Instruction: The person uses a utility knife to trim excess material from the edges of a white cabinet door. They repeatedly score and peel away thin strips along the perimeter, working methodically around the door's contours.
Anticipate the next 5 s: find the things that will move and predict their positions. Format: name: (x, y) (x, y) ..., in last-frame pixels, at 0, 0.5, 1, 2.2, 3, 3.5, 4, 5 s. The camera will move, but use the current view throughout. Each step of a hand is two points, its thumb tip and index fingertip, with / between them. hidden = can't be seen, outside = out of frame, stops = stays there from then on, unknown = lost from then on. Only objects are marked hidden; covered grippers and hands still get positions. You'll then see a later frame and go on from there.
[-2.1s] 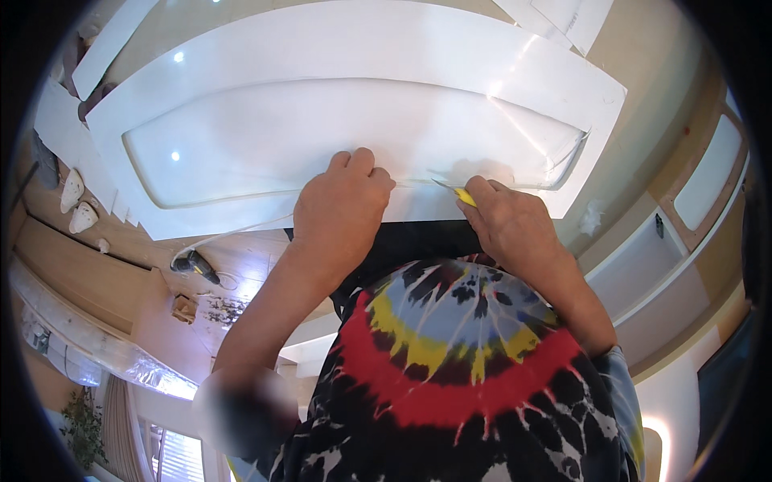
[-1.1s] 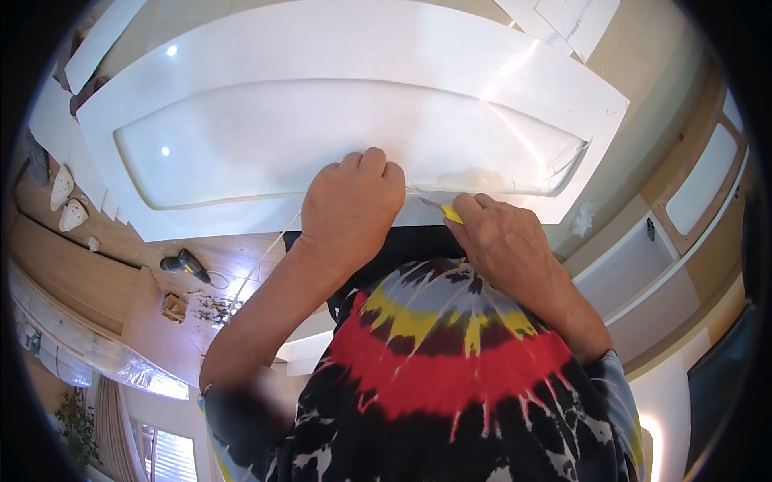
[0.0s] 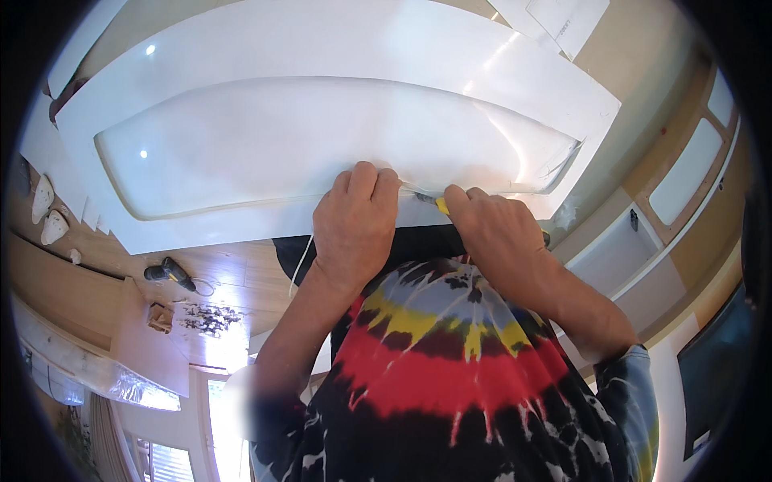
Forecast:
yellow utility knife: (446, 206) (451, 208) (448, 201) (453, 203) (497, 198) (465, 210) (465, 213) (458, 207)
thin white trim strip: (404, 184) (403, 182) (404, 181) (404, 180) (393, 182) (413, 189) (413, 194) (420, 188)
left hand: (393, 187)/(390, 186) (391, 184)/(386, 186) (396, 181)/(389, 183) (392, 179)/(386, 178) (381, 204)/(376, 183) (395, 194)/(396, 190) (399, 191)/(393, 192) (408, 188)/(404, 187)
right hand: (472, 227)/(470, 216) (476, 224)/(474, 217) (472, 216)/(472, 208) (475, 219)/(473, 208) (488, 203)/(502, 199) (463, 220)/(475, 215) (462, 221)/(477, 218) (480, 230)/(477, 214)

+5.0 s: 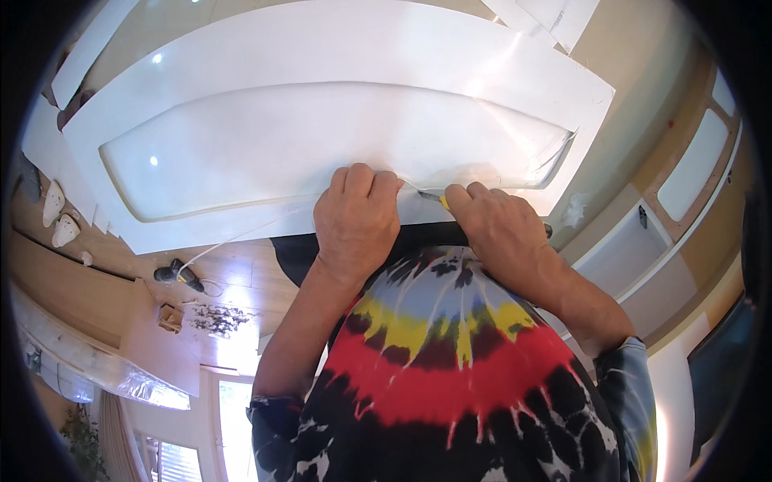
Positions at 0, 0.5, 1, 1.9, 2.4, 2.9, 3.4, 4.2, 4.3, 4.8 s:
white cabinet door: (333, 134) (333, 134) (333, 134) (333, 134) (333, 134) (333, 134) (333, 134) (333, 134) (333, 134) (351, 75)
yellow utility knife: (449, 202) (445, 198) (450, 201) (450, 196) (453, 194) (454, 200) (464, 197) (457, 194) (461, 196) (555, 173)
thin white trim strip: (407, 183) (408, 179) (409, 181) (407, 172) (408, 169) (406, 174) (408, 167) (401, 165) (401, 168) (402, 155)
left hand: (395, 184)/(390, 183) (395, 181)/(392, 181) (392, 181)/(394, 180) (390, 173)/(393, 169) (392, 172)/(395, 170) (390, 170)/(392, 169) (390, 167)/(391, 164) (387, 163)/(383, 161) (387, 162)/(380, 159) (365, 165)/(361, 131)
right hand: (472, 225)/(468, 209) (470, 214)/(466, 204) (477, 221)/(471, 207) (473, 209)/(471, 203) (476, 204)/(473, 196) (476, 206)/(474, 200) (484, 211)/(481, 204) (476, 203)/(476, 196) (475, 207)/(479, 198) (536, 159)/(547, 153)

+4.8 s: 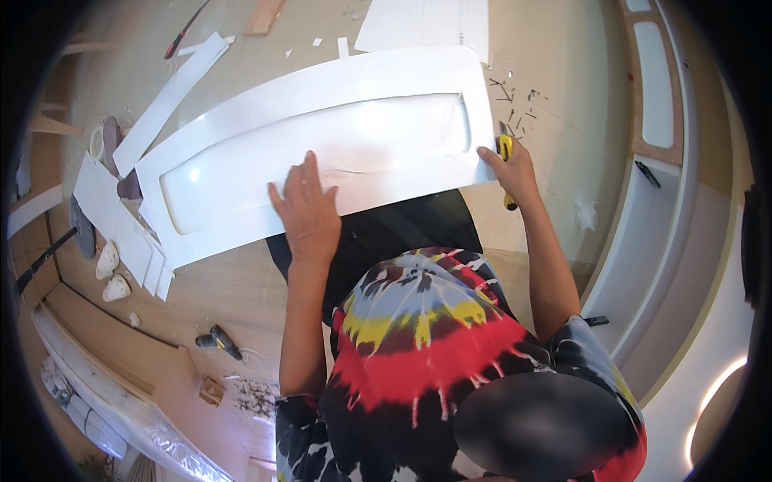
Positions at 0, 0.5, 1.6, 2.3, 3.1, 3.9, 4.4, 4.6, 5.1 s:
white cabinet door: (323, 145) (313, 131) (289, 151) stops
yellow utility knife: (505, 157) (491, 149) (394, 203) (383, 204) (385, 203) (387, 200) (395, 201) stops
thin white trim strip: (343, 171) (343, 171) (340, 191) (342, 187) (345, 185) (344, 181) (345, 178) stops
left hand: (329, 188)/(314, 160) (340, 172)/(337, 163) (330, 196)/(331, 196) (338, 201)/(336, 197) (339, 202)/(342, 193) (338, 195)/(340, 186) (340, 192)/(341, 184) stops
right hand: (479, 151)/(494, 146) (460, 143)/(481, 144) (394, 214)/(401, 205) (391, 213)/(396, 205) (410, 213)/(402, 202) (406, 205)/(402, 198) (417, 207)/(412, 200) stops

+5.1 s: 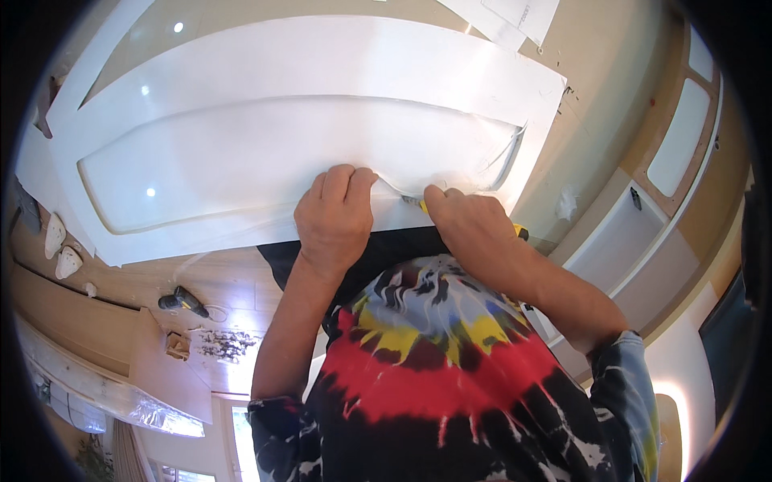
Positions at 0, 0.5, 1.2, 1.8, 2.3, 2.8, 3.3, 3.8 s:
yellow utility knife: (427, 207) (434, 203) (466, 126) (484, 119) stops
thin white trim strip: (381, 178) (385, 175) (360, 166) (321, 139) stops
left hand: (364, 178)/(365, 175) (370, 175)/(373, 171) (338, 186)/(341, 162) (371, 205)/(365, 187) (362, 162)/(343, 136) (369, 157)/(361, 160) (369, 161)/(377, 168) (365, 162)/(370, 169)
right hand: (447, 217)/(446, 211) (454, 215)/(452, 208) (447, 127)/(451, 104) (449, 237)/(447, 235) (422, 232)/(422, 220) (442, 225)/(440, 205) (437, 241)/(435, 232) (437, 250)/(439, 238)

